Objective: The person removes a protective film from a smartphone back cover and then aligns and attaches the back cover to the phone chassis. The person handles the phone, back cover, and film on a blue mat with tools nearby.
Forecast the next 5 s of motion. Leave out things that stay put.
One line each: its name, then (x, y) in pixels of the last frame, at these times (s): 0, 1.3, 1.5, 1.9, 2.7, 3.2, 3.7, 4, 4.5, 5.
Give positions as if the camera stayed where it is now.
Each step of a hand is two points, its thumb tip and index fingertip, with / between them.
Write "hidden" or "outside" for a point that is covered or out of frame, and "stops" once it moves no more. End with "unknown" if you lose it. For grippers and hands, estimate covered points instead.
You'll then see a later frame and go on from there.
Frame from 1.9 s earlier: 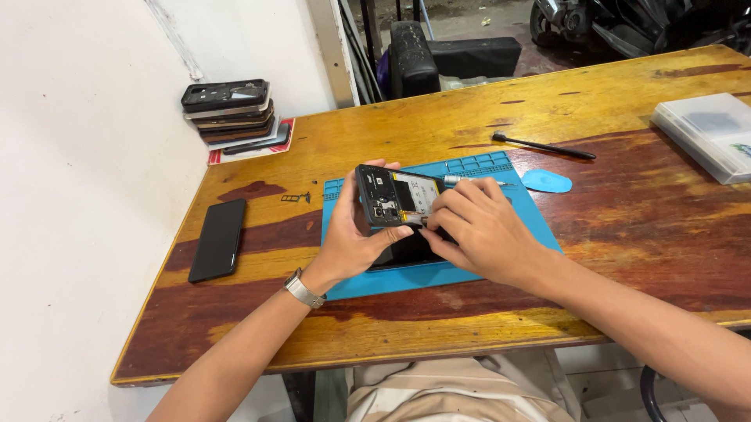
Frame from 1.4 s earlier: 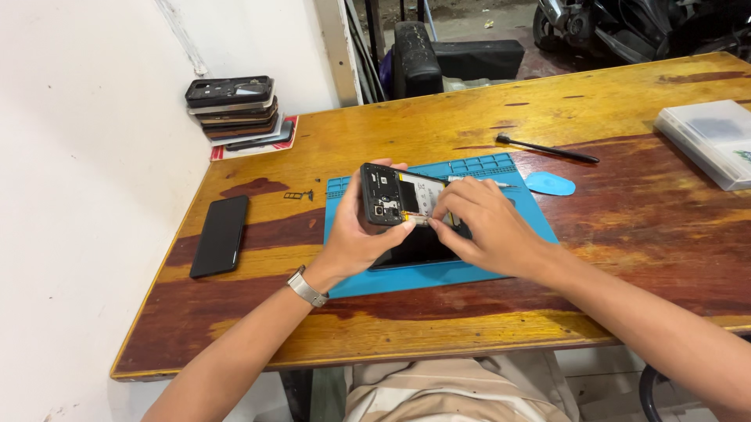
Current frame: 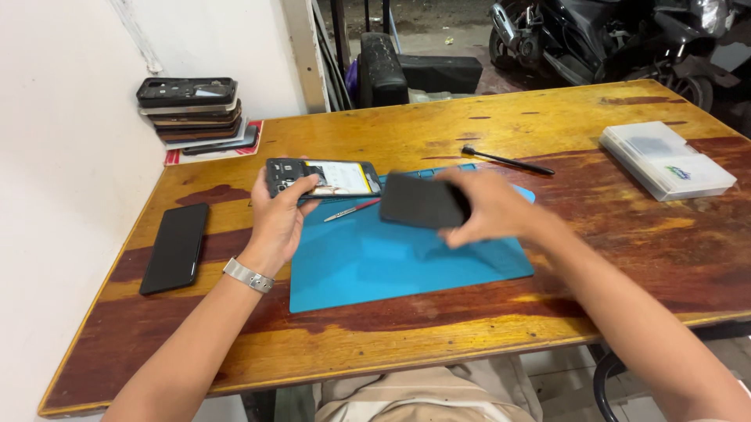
opened phone chassis with exposed battery: (323, 179) (367, 234) (367, 233) (369, 238) (374, 253) stops
black smartphone with blue edges: (427, 202) (509, 178) stops
silver precision screwdriver: (444, 189) (444, 189) (444, 189) (436, 191) (424, 177) (414, 190) (410, 198) (408, 202) (401, 201) (397, 206)
left hand: (313, 177)/(293, 159) (352, 258)/(345, 209) (350, 259)/(344, 208) (348, 266)/(341, 213) (357, 286)/(339, 237) (359, 284)/(351, 235) (363, 287)/(359, 234) (361, 287)/(356, 236) (367, 292)/(363, 234) (367, 288)/(361, 236)
right hand: (446, 238)/(434, 182) (504, 194)/(522, 161) (500, 193)/(520, 162) (440, 194)/(438, 176) (423, 187)/(430, 149) (415, 197)/(422, 163) (412, 201)/(420, 167) (403, 210)/(420, 176) (398, 212)/(406, 185) (406, 211)/(411, 181)

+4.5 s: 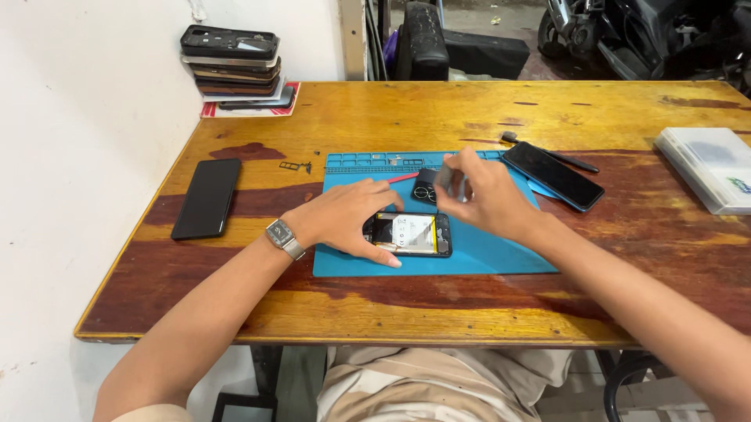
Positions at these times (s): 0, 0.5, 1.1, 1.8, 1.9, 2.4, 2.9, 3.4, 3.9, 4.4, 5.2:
silver precision screwdriver: (444, 183) (443, 186) (441, 189) (446, 187) (446, 188) (451, 183) (450, 183) (459, 177) (459, 179) (453, 189) (454, 192)
left hand: (393, 270)/(395, 212) (393, 266)/(392, 214) (407, 183)/(429, 158) (418, 195)/(432, 168) (413, 179)/(420, 165) (422, 199)/(433, 170) (430, 211)/(440, 166) (432, 260)/(434, 185) (427, 258)/(428, 195) (449, 232)/(449, 167) (444, 237)/(435, 210)
right hand: (434, 194)/(447, 167) (445, 194)/(456, 164) (444, 176)/(455, 167) (449, 172)/(460, 162) (450, 173)/(459, 162) (450, 179)/(462, 160) (450, 182)/(466, 160) (460, 173)/(478, 145) (455, 178)/(473, 152) (452, 181)/(467, 167) (457, 174)/(469, 167)

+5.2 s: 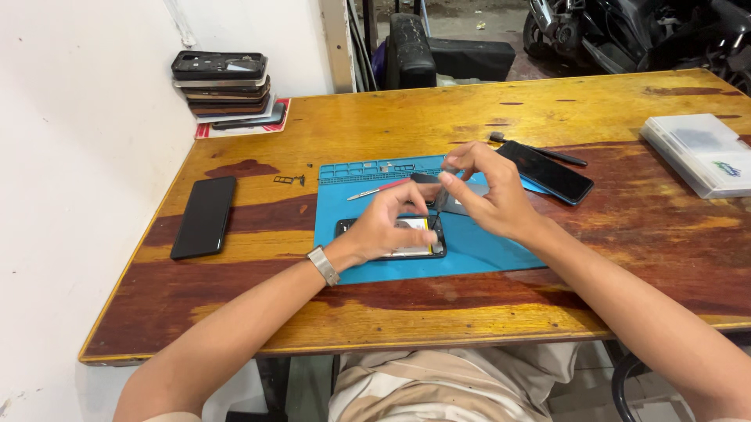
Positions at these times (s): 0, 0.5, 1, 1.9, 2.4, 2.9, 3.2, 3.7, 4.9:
left hand: (434, 239)/(425, 214) (429, 221)/(435, 184) (426, 203)/(426, 206) (419, 200)/(437, 191) (426, 199)/(439, 197) (426, 193)/(431, 190) (427, 202)/(442, 190) (423, 193)/(436, 190) (421, 192)/(439, 194)

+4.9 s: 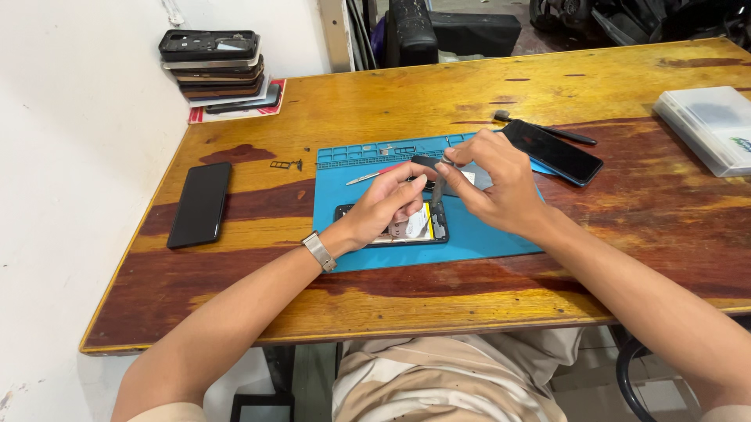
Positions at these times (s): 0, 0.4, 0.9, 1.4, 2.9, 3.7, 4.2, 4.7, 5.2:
left hand: (420, 180)/(439, 181) (421, 180)/(439, 182) (420, 181)/(438, 184) (420, 183)/(441, 179) (415, 182)/(427, 171) (413, 181)/(425, 171) (412, 177)/(422, 175) (414, 175)/(394, 212) (415, 177)/(393, 213)
right hand: (443, 168)/(453, 159) (443, 168)/(455, 161) (444, 165)/(455, 158) (441, 172)/(448, 157) (442, 171)/(448, 161) (442, 166)/(450, 159) (443, 168)/(450, 159) (448, 161)/(458, 159) (454, 157)/(463, 156)

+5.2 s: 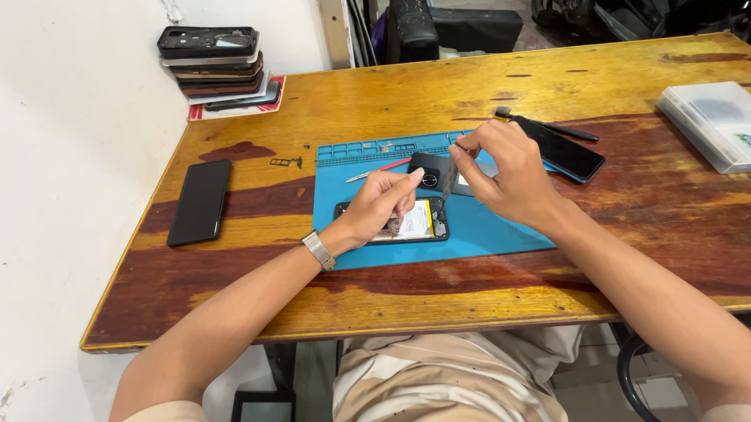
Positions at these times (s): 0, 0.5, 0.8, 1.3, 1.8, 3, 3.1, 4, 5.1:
silver precision screwdriver: (449, 178) (449, 179) (450, 179) (450, 181) (445, 185) (448, 184) (446, 185) (445, 190) (452, 201)
left hand: (416, 173)/(394, 209) (416, 175)/(393, 211) (416, 174)/(393, 210) (422, 173)/(412, 202) (420, 176)/(417, 195) (425, 192)/(443, 185) (426, 179)/(420, 200) (426, 191)/(444, 184) (425, 183)/(431, 203)
right hand: (455, 153)/(465, 152) (455, 154)/(464, 154) (455, 156)/(462, 152) (451, 162)/(462, 154) (445, 170)/(457, 168) (451, 158)/(461, 154) (452, 161)/(461, 156) (447, 171)/(455, 157) (451, 179)/(457, 170)

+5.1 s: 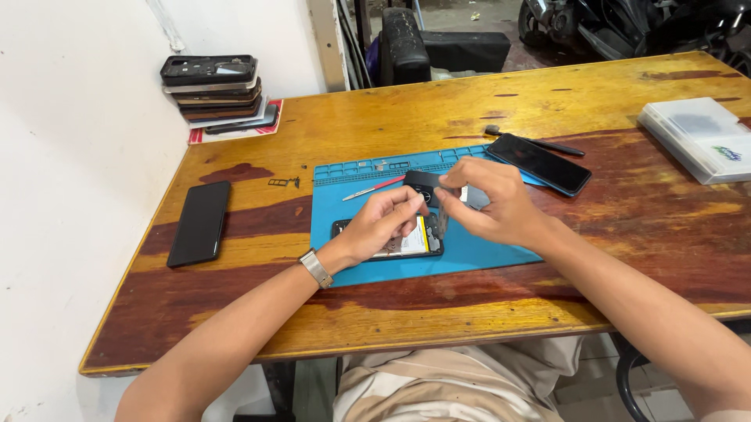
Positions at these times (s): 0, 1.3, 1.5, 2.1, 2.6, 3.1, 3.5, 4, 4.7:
silver precision screwdriver: (444, 216) (438, 225) (444, 222) (443, 219) (440, 219) (435, 218) (438, 214) (447, 200) (455, 186)
left hand: (418, 199)/(424, 218) (416, 217)/(434, 213) (416, 212)/(422, 225) (415, 212)/(421, 217) (420, 205)/(407, 235) (412, 212)/(428, 226) (410, 203)/(402, 230) (422, 232)/(430, 224) (444, 241)/(435, 238)
right hand: (442, 195)/(448, 186) (441, 209)/(454, 206) (444, 203)/(466, 202) (445, 202)/(464, 198) (442, 207)/(459, 200) (433, 212)/(442, 194) (437, 207)/(445, 191) (446, 188)/(457, 178) (457, 171)/(474, 160)

